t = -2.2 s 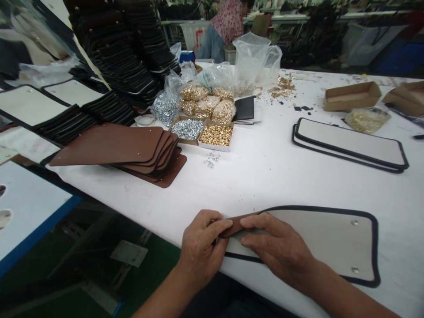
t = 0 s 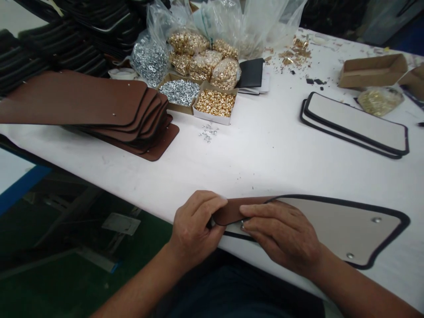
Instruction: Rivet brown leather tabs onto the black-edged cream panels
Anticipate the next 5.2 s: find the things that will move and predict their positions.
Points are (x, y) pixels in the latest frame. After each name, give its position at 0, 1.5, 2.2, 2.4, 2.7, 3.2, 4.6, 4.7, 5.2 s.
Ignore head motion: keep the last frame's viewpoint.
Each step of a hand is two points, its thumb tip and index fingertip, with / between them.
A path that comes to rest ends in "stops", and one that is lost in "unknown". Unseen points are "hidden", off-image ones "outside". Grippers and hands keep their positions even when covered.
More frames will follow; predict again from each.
black-edged cream panel with brown back: (311, 228) (289, 218) (288, 218) (286, 217) (288, 226) (285, 223) (258, 220) (259, 221) (259, 217)
small silver rivet: (244, 224) (231, 206) (229, 205) (229, 205) hidden hidden (233, 173) stops
left hand: (216, 214)/(228, 205) (227, 202)/(237, 202) (226, 201)/(236, 200) (227, 201)/(236, 201) (226, 202)/(233, 203) (225, 203)/(231, 198) (214, 210)/(222, 198) (214, 210)/(222, 197) (223, 211)/(224, 195)
right hand: (251, 229)/(247, 230) (238, 207)/(235, 209) (236, 204)/(233, 207) (234, 203)/(239, 195) (233, 203)/(232, 201) (232, 198)/(231, 198) (211, 132)/(214, 128) (213, 134)/(216, 129) (220, 134)/(224, 131)

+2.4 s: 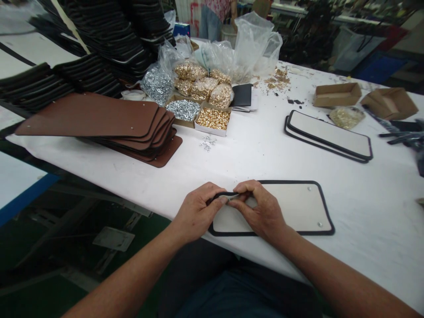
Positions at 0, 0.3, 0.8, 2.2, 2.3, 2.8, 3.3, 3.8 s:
black-edged cream panel with brown back: (274, 208) (276, 215) (275, 214) (252, 212) (253, 212) (253, 209) (256, 213) (268, 216)
small silver rivet: (228, 201) hidden hidden (230, 174) (230, 173) (232, 172) (234, 172) (238, 171)
left hand: (226, 197)/(234, 197) (226, 199)/(231, 199) (225, 199)/(230, 195) (216, 205)/(222, 195) (216, 205)/(222, 195) (223, 204)/(224, 193) (225, 202)/(226, 192) (229, 199)/(225, 193)
right hand: (232, 200)/(236, 192) (232, 200)/(231, 198) (231, 195)/(230, 196) (211, 143)/(213, 139) (212, 144)/(215, 140) (219, 144)/(221, 142) (220, 145)/(222, 142) (238, 147)/(234, 150)

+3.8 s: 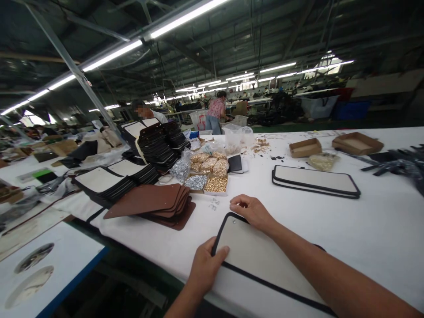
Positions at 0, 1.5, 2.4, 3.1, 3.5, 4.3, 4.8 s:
black-edged cream panel with brown back: (265, 261) (227, 294) (224, 292) (224, 282) (222, 289) stops
left hand: (230, 246)/(230, 244) (226, 247)/(227, 246) (222, 253)/(227, 248) (234, 231)/(234, 234) stops
right hand: (231, 205)/(231, 207) (243, 253)/(241, 254) (243, 262)/(240, 262) (244, 233)/(242, 236) (233, 231)/(230, 232) (235, 232)/(233, 233) (235, 232)/(235, 234)

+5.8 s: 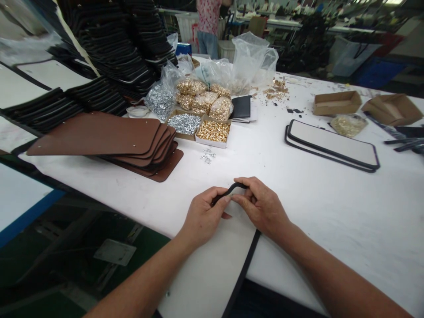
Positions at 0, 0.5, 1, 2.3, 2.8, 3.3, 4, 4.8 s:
black-edged cream panel with brown back: (212, 263) (213, 260) (216, 237) hidden hidden (98, 138) stops
black-edged cream panel with brown back: (333, 143) (333, 143) (333, 143) (356, 129) (328, 133) (297, 172) (301, 264) hidden
black-edged cream panel: (330, 154) (330, 154) (330, 154) (330, 154) (308, 144) (272, 180) (269, 199) hidden
black-edged cream panel: hidden hidden hidden hidden (308, 146) (275, 181) (274, 194) hidden
left hand: (232, 196)/(235, 195) (232, 197)/(233, 194) (220, 229)/(224, 225) unknown
right hand: (236, 195)/(235, 182) (236, 192)/(236, 193) (247, 195)/(247, 196) (327, 130)/(331, 127) (343, 139)/(354, 137) (305, 172)/(312, 159) (243, 181)/(243, 169) (204, 164)/(205, 169)

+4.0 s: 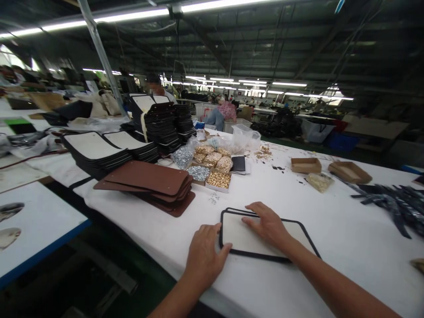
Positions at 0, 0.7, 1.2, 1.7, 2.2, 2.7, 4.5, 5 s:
black-edged cream panel with brown back: (266, 237) (227, 244) (227, 244) (227, 244) (227, 244) (333, 256) (320, 244) (292, 220)
black-edged cream panel: (266, 236) hidden hidden hidden hidden hidden hidden (258, 230)
left hand: (225, 243)/(223, 227) (230, 257)/(223, 238) unknown
right hand: (244, 217)/(244, 209) (214, 203)/(215, 208) unknown

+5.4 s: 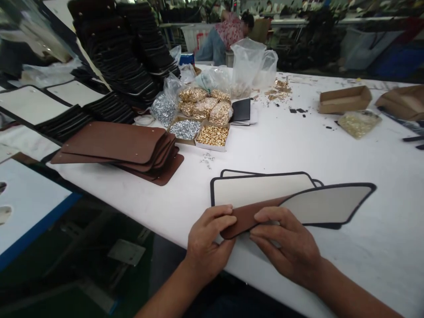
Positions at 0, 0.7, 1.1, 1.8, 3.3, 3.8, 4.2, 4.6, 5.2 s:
black-edged cream panel with brown back: (298, 208) (296, 191) (294, 187) (294, 187) (288, 205) (273, 222) (191, 226) (196, 235) (207, 235)
small silver rivet: hidden hidden (228, 211) (227, 209) hidden (230, 186) (138, 182) (190, 182) (221, 184)
left hand: (231, 228)/(238, 222) (225, 215)/(230, 210) (224, 208)/(230, 209) (224, 207)/(229, 206) (225, 211)/(228, 204) (213, 228)/(216, 235) (110, 219)/(117, 212) (148, 194)/(159, 190) (191, 197)/(191, 192)
right hand: (258, 234)/(253, 237) (240, 219)/(235, 222) (233, 211)/(230, 211) (231, 209)/(229, 209) (236, 205)/(233, 203) (231, 181)/(237, 188) (205, 172)/(206, 170) (224, 169)/(226, 172) (247, 184)/(243, 181)

